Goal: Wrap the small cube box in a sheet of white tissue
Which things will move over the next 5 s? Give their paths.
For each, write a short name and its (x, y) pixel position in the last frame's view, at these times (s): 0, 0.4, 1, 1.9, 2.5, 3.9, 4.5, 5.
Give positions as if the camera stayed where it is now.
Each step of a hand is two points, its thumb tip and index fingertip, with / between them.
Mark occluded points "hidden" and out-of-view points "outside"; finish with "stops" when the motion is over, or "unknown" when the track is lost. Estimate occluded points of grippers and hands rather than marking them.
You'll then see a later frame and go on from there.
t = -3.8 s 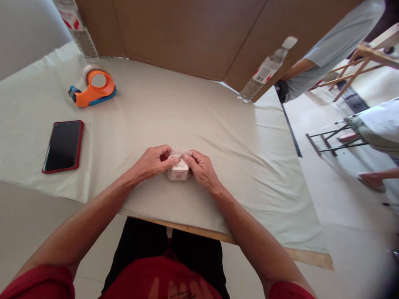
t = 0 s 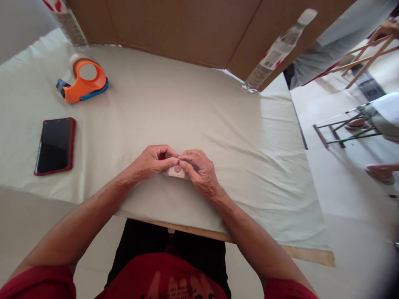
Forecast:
small cream cube box with red logo: (177, 169) (177, 169) (177, 165) (179, 157) (178, 156) (176, 168) (177, 165) (178, 158)
white tissue sheet: (177, 168) (177, 167) (176, 166) (178, 157) (175, 158) (178, 151) (176, 150) (180, 140)
left hand: (181, 161)/(178, 161) (180, 159)/(178, 160) (173, 159)/(174, 155) (174, 156)/(172, 139) (177, 162)/(174, 139) (173, 146)/(176, 138) (171, 143)/(169, 143) (171, 144)/(164, 142)
right hand: (181, 161)/(177, 161) (181, 165)/(177, 161) (185, 163)/(183, 157) (178, 169)/(183, 140) (187, 156)/(186, 146) (187, 104)/(186, 114) (181, 146)/(184, 147) (186, 138)/(186, 135)

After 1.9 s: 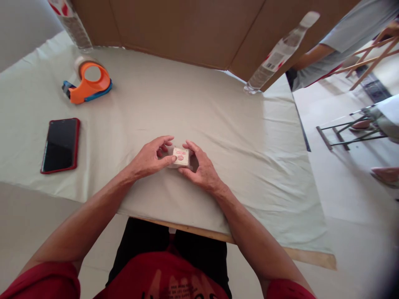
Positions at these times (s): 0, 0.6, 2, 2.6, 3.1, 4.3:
small cream cube box with red logo: (180, 158) (179, 156) (178, 169) (179, 165) (180, 159) (180, 159)
white tissue sheet: (180, 158) (179, 157) (182, 152) (179, 151) (184, 142) (181, 141)
left hand: (176, 157)/(174, 139) (179, 162)/(176, 140) (175, 147)/(178, 139) (173, 144)/(171, 144) (173, 144)/(167, 143) (155, 134)/(151, 138)
right hand: (179, 169)/(185, 140) (188, 157)/(188, 146) (189, 105)/(188, 115) (183, 147)/(186, 147) (188, 139)/(188, 136) (209, 128)/(209, 130)

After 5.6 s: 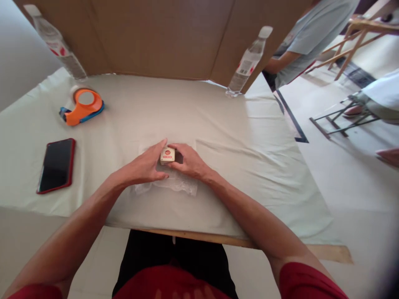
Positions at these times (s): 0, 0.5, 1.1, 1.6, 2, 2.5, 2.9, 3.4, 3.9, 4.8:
small cream cube box with red logo: (168, 155) (217, 157) (217, 157) (216, 156) (166, 147) (168, 155) stops
white tissue sheet: (166, 173) (166, 173) (166, 173) (166, 173) (166, 173) (166, 173) (166, 173) (166, 173) (166, 173) (170, 154)
left hand: (166, 175)/(167, 141) (169, 168)/(172, 145) (175, 168)/(172, 146) (175, 168)/(173, 146) unknown
right hand: (167, 165)/(164, 147) (223, 161)/(221, 145) (259, 150)/(259, 145) (215, 165)/(219, 149) (166, 159)/(170, 141) (171, 163)/(167, 148) (174, 166)/(167, 151) (173, 167)/(167, 152) (173, 166)/(167, 153) (178, 150)/(170, 149)

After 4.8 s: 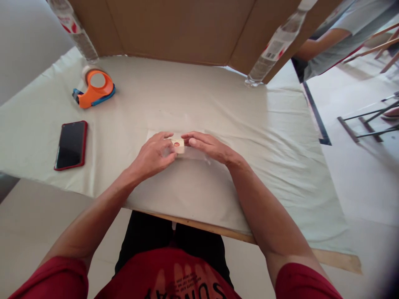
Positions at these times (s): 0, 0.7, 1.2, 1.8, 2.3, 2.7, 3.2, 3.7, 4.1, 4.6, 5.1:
small cream cube box with red logo: (178, 146) (178, 150) (178, 152) (178, 153) (173, 152) (170, 153) (169, 153) (169, 154) (170, 154) (178, 155) (179, 154)
white tissue sheet: (181, 143) (176, 138) (176, 138) (176, 140) (175, 138) (174, 137) (176, 138) (177, 138) (177, 137) (184, 136) (184, 141)
left hand: (174, 153)/(173, 155) (176, 147)/(170, 151) (178, 148)/(170, 152) (175, 148)/(173, 145) (167, 148)/(168, 140) (155, 151)/(157, 146) (157, 148)/(147, 148) (161, 151)/(157, 149) (162, 149)/(160, 147) (168, 147)/(174, 145) (174, 151)/(178, 150)
right hand: (189, 140)/(181, 139) (182, 149)/(187, 152) (182, 150)/(188, 153) (185, 145)/(192, 148) (178, 155)/(175, 157) (174, 157)/(171, 155) (177, 152)/(171, 152) (175, 152)/(169, 152) (175, 153)/(170, 153) (185, 153)/(179, 151) (195, 145)/(189, 144)

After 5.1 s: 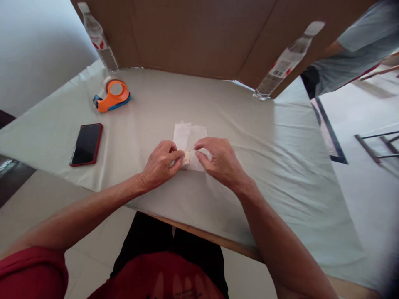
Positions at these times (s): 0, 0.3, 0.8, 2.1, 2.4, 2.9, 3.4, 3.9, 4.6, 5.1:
white tissue sheet: (190, 147) (189, 145) (191, 146) (182, 141) (183, 142) (184, 144) (183, 144) (183, 142) (181, 161) (181, 161)
left hand: (179, 157)/(183, 156) (179, 157)/(184, 156) (181, 158)/(187, 154) (183, 155)/(179, 151) (179, 157)/(185, 146) (180, 156)/(187, 151) (180, 156)/(186, 151) (179, 156)/(180, 147) (182, 160)/(176, 155) (173, 164)/(178, 153)
right hand: (199, 152)/(194, 151) (208, 162)/(214, 152) (196, 156)/(207, 140) (186, 165)/(182, 141) (191, 147)/(184, 140) (194, 135)/(193, 135) (186, 133)/(190, 136) (182, 135)/(184, 133) (184, 162)/(181, 161) (184, 162)/(181, 159)

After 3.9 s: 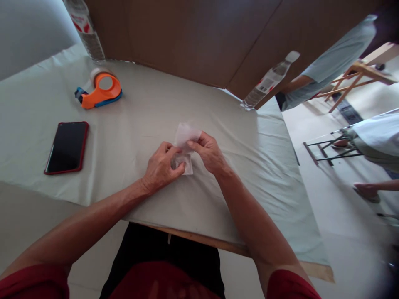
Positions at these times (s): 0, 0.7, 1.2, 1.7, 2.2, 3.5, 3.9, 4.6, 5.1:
small cream cube box with red logo: (183, 164) (184, 168) (183, 168) (180, 173) (182, 168) (182, 171) (181, 169) stops
white tissue sheet: (186, 148) (184, 168) (183, 168) (180, 167) (183, 163) (183, 167) (182, 162) (179, 167) (179, 165)
left hand: (180, 162)/(181, 153) (184, 166)/(177, 162) (175, 170)/(181, 160) (180, 160)/(174, 166) (184, 170)/(183, 148) (183, 173)/(183, 145) (183, 166)/(180, 144) stops
right hand: (187, 142)/(187, 139) (188, 169)/(185, 168) (187, 169)/(184, 166) (185, 160)/(183, 161) (182, 169)/(182, 150) (197, 158)/(196, 144) (181, 167)/(188, 148) (186, 158)/(185, 150) (183, 153)/(182, 156)

